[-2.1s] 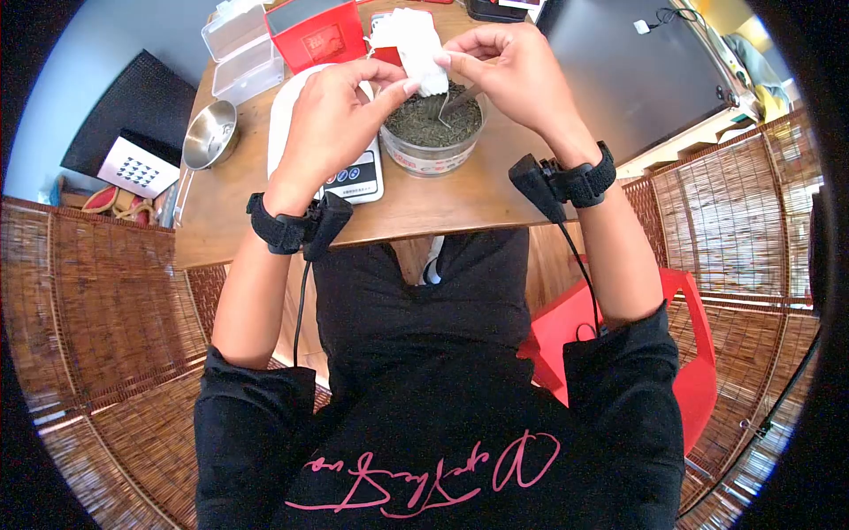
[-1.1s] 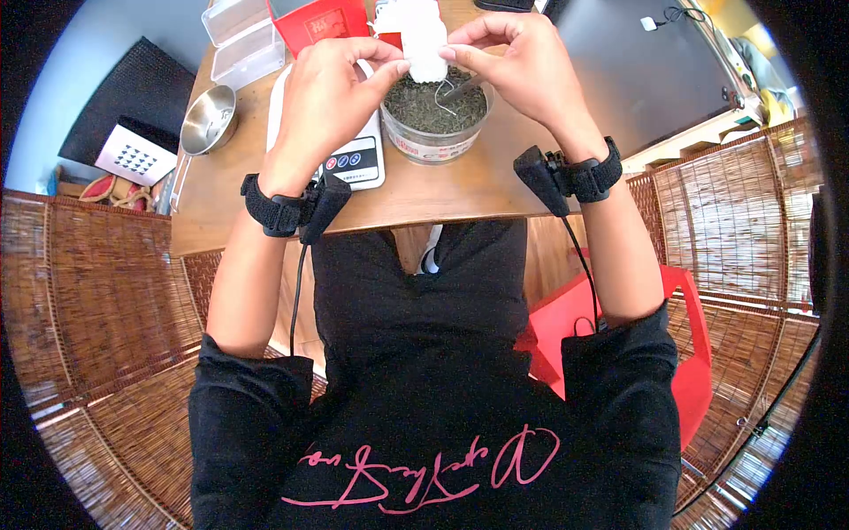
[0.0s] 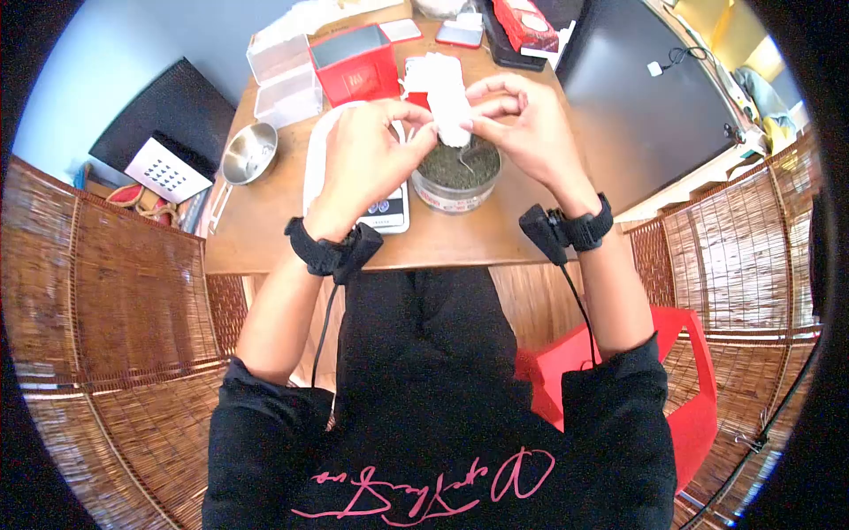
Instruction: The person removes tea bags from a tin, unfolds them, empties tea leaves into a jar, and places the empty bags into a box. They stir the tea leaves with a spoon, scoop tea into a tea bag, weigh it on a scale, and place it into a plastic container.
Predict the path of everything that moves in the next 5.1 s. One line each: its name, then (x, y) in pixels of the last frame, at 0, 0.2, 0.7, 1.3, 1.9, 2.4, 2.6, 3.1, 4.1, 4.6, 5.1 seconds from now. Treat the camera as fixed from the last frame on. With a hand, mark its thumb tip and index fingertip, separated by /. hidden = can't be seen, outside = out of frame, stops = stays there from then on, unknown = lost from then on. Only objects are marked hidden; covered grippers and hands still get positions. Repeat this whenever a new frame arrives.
white drawstring tea bag: (450, 113) (448, 115) (457, 101) (458, 102) (443, 93) (390, 89) (361, 94) (339, 93) (348, 97) stops
brown long-handled spoon: (475, 148) (475, 148) (475, 148) (475, 148) (475, 148) (492, 139) (487, 136) (462, 107) (474, 121) (464, 113) (464, 113)
left hand: (433, 134)/(426, 128) (434, 135)/(430, 129) (441, 129)/(431, 123) (434, 126)/(428, 119) (428, 120)/(419, 125) (382, 88)/(384, 83) (358, 95)/(359, 89) (331, 94)/(338, 85) (339, 93)/(344, 90) stops
right hand: (467, 126)/(469, 102) (463, 125)/(459, 94) (473, 116)/(471, 88) (471, 107)/(468, 83) (482, 100)/(483, 82) (478, 137)/(482, 134) (476, 125)/(479, 127) (435, 103)/(446, 101) (457, 127)/(463, 115) (683, 67)/(659, 74) outside

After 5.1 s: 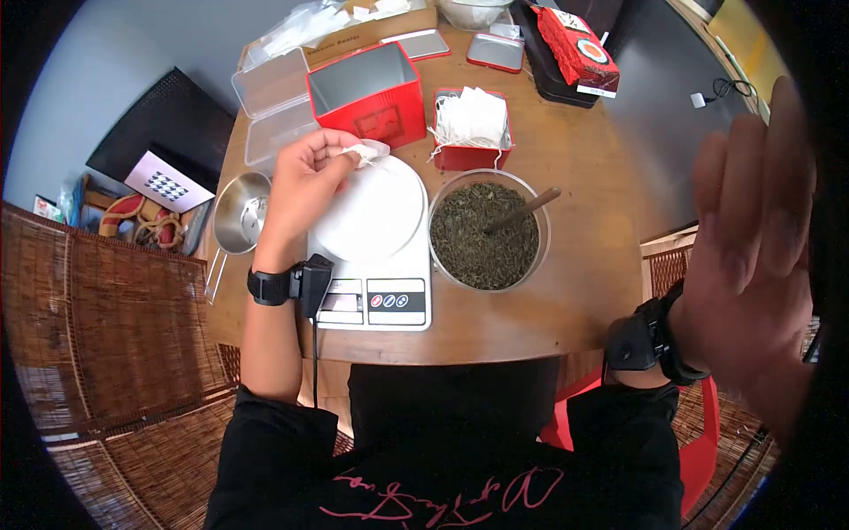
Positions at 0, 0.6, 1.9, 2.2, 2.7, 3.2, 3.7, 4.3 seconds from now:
white drawstring tea bag: (366, 151) (367, 150) (398, 161) (396, 157) (421, 148) (483, 180) stops
brown long-handled spoon: (523, 211) (523, 211) (523, 211) (532, 196) (531, 205) (570, 181) (537, 178) (526, 184)
left hand: (352, 155)/(359, 147) (358, 155)/(360, 143) (379, 172)/(386, 161) (383, 167)/(382, 143) (390, 147)/(394, 133) (464, 184)/(477, 152) (440, 182)/(438, 170) (446, 171)/(446, 154)

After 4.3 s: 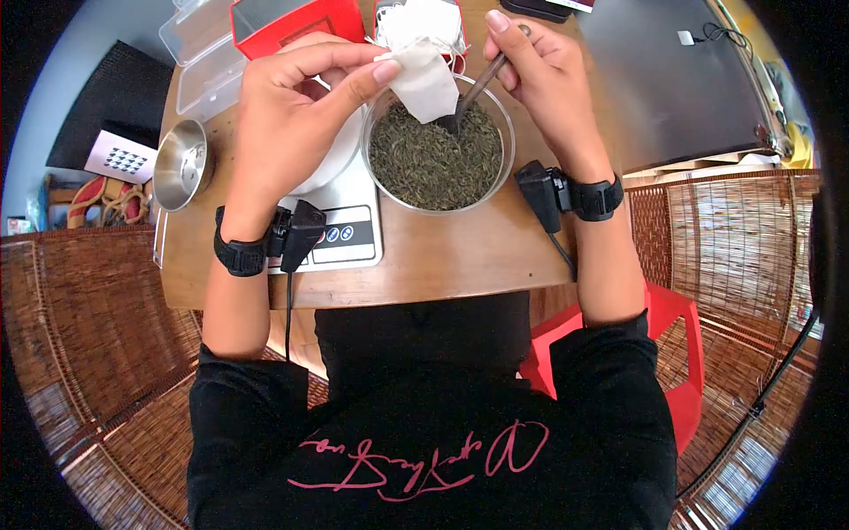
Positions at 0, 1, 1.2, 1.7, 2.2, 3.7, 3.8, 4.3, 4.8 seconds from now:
white drawstring tea bag: (422, 82) (427, 96) (431, 102) (443, 118) (449, 119) (431, 116) (429, 111) (414, 109) (417, 107)
brown long-handled spoon: (483, 82) (509, 82) (536, 55) (523, 49) (520, 52) (546, 59) (545, 58) (531, 46) (532, 49)
left hand: (382, 74)/(382, 57) (396, 93)/(399, 76) (401, 105)/(404, 88) (412, 106)/(415, 93) (425, 122)/(420, 104) (416, 96)/(410, 91) (417, 94)/(415, 88) (430, 142)/(439, 74) (433, 139)/(444, 69)
right hand: (492, 19)/(481, 60) outside/(544, 34) (614, 16)/(597, 33) (634, 3)/(598, 18) (633, 8)/(596, 26) (647, 31)/(604, 43) (638, 32)/(595, 43) (580, 26)/(562, 28) (600, 33)/(569, 26)

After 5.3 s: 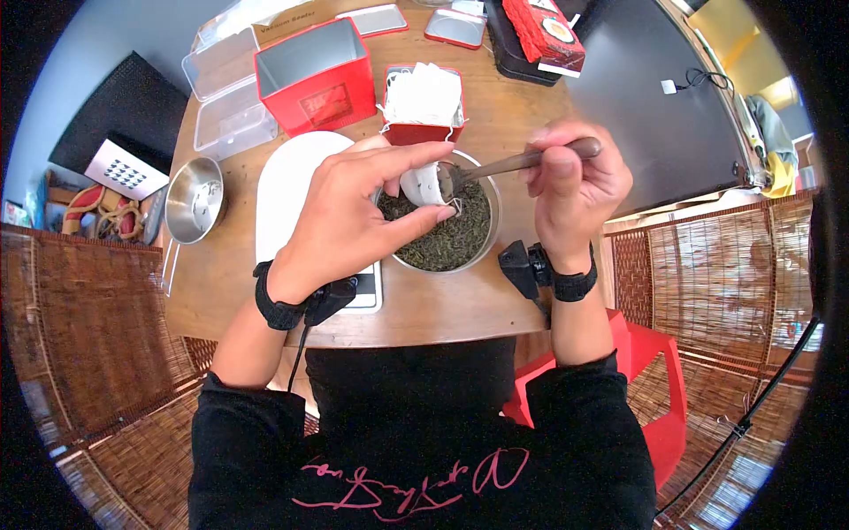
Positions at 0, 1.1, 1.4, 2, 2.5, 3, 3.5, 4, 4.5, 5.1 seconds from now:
brown long-handled spoon: (511, 164) (507, 159) (543, 162) (499, 201) (512, 211) (529, 160) (509, 149) (507, 151) (516, 156) (502, 163)
left hand: (436, 212)/(453, 144) (425, 211)/(421, 160) (420, 201)/(422, 168) (411, 205)/(418, 160) (416, 200)/(418, 158) (416, 201)/(419, 161) (418, 204)/(418, 160) (401, 182)/(409, 166) (414, 177)/(419, 170) (410, 162)/(418, 154)
right hand: (545, 152)/(533, 137) (537, 137)/(537, 129) (619, 148)/(607, 133) (516, 188)/(511, 186) (559, 181)/(536, 189) (620, 129)/(587, 137) (572, 108)/(553, 115) (573, 108)/(552, 117) (582, 121)/(568, 118) (538, 144)/(532, 135)

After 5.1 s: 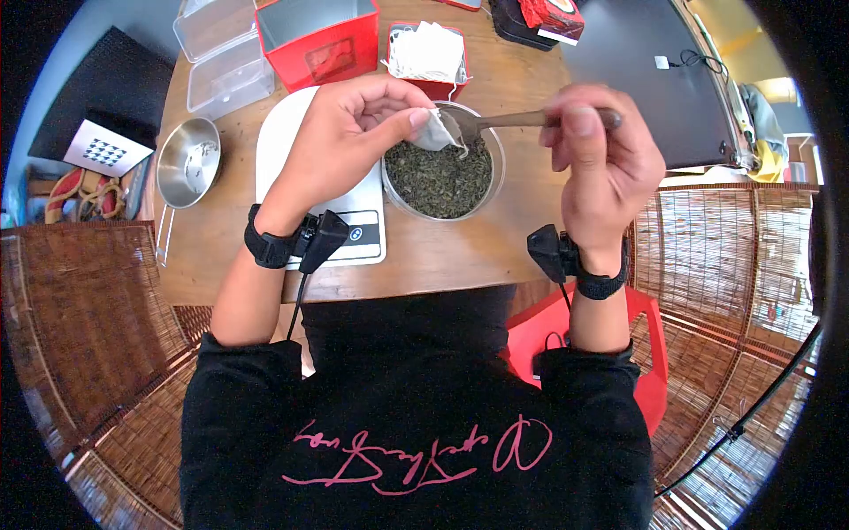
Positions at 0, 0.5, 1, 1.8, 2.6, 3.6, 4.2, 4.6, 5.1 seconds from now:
brown long-handled spoon: (521, 119) (526, 115) (549, 117) (505, 154) (515, 156) (540, 107) (529, 106) (525, 110) (510, 108)
left hand: (422, 115)/(428, 108) (438, 172)/(451, 112) (429, 154)/(444, 112) (429, 146)/(442, 110) (428, 144)/(441, 109) (430, 152)/(444, 112) (425, 155)/(443, 113) (422, 125)/(432, 104) (429, 134)/(437, 101)
right hand: (557, 105)/(548, 97) (556, 87)/(552, 81) (613, 102)/(598, 92) (540, 124)/(520, 129) (574, 122)/(546, 132) (620, 78)/(588, 83) (589, 74)/(569, 81) (576, 79)/(562, 77) (541, 76)/(534, 71)

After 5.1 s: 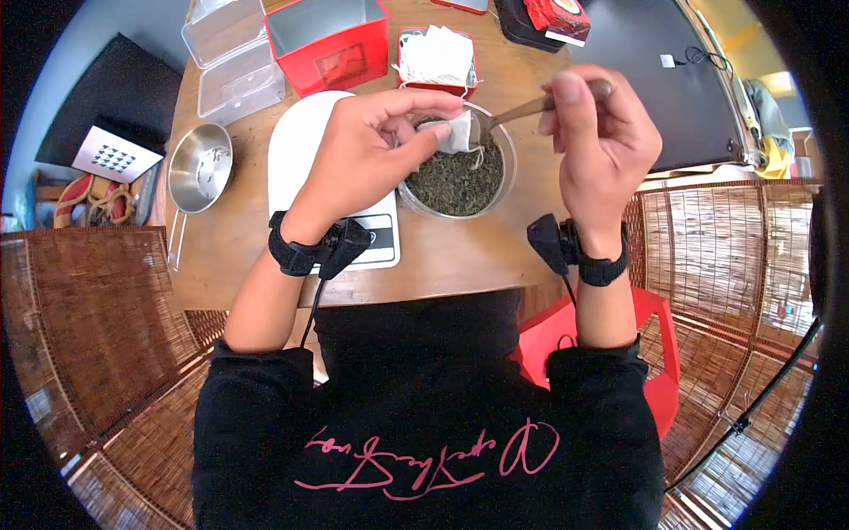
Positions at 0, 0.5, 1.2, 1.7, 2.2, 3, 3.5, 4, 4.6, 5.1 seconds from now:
white drawstring tea bag: (451, 134) (451, 136) (470, 181) (476, 181) (476, 174) (476, 174) (462, 114) (459, 117) (461, 107) (439, 104)
brown long-handled spoon: (524, 110) (515, 119) (558, 131) (579, 139) (578, 139) (572, 143) (576, 141) (518, 150) (515, 160) (534, 157)
left hand: (443, 137)/(450, 105) (438, 161)/(456, 103) (438, 171)/(466, 148) (447, 162)/(459, 147) (441, 149)/(449, 136) (446, 152)/(457, 139) (430, 118)/(428, 119) (420, 109)/(417, 115) (424, 106)/(430, 98) (404, 105)/(413, 97)
right hand: (554, 78)/(546, 73) (544, 88)/(539, 84) (612, 107)/(594, 101) (630, 118)/(610, 112) (625, 119)/(605, 116) (621, 121)/(604, 119) (628, 119)/(608, 120) (536, 134)/(530, 135) (552, 144)/(532, 148) (594, 144)/(569, 143)

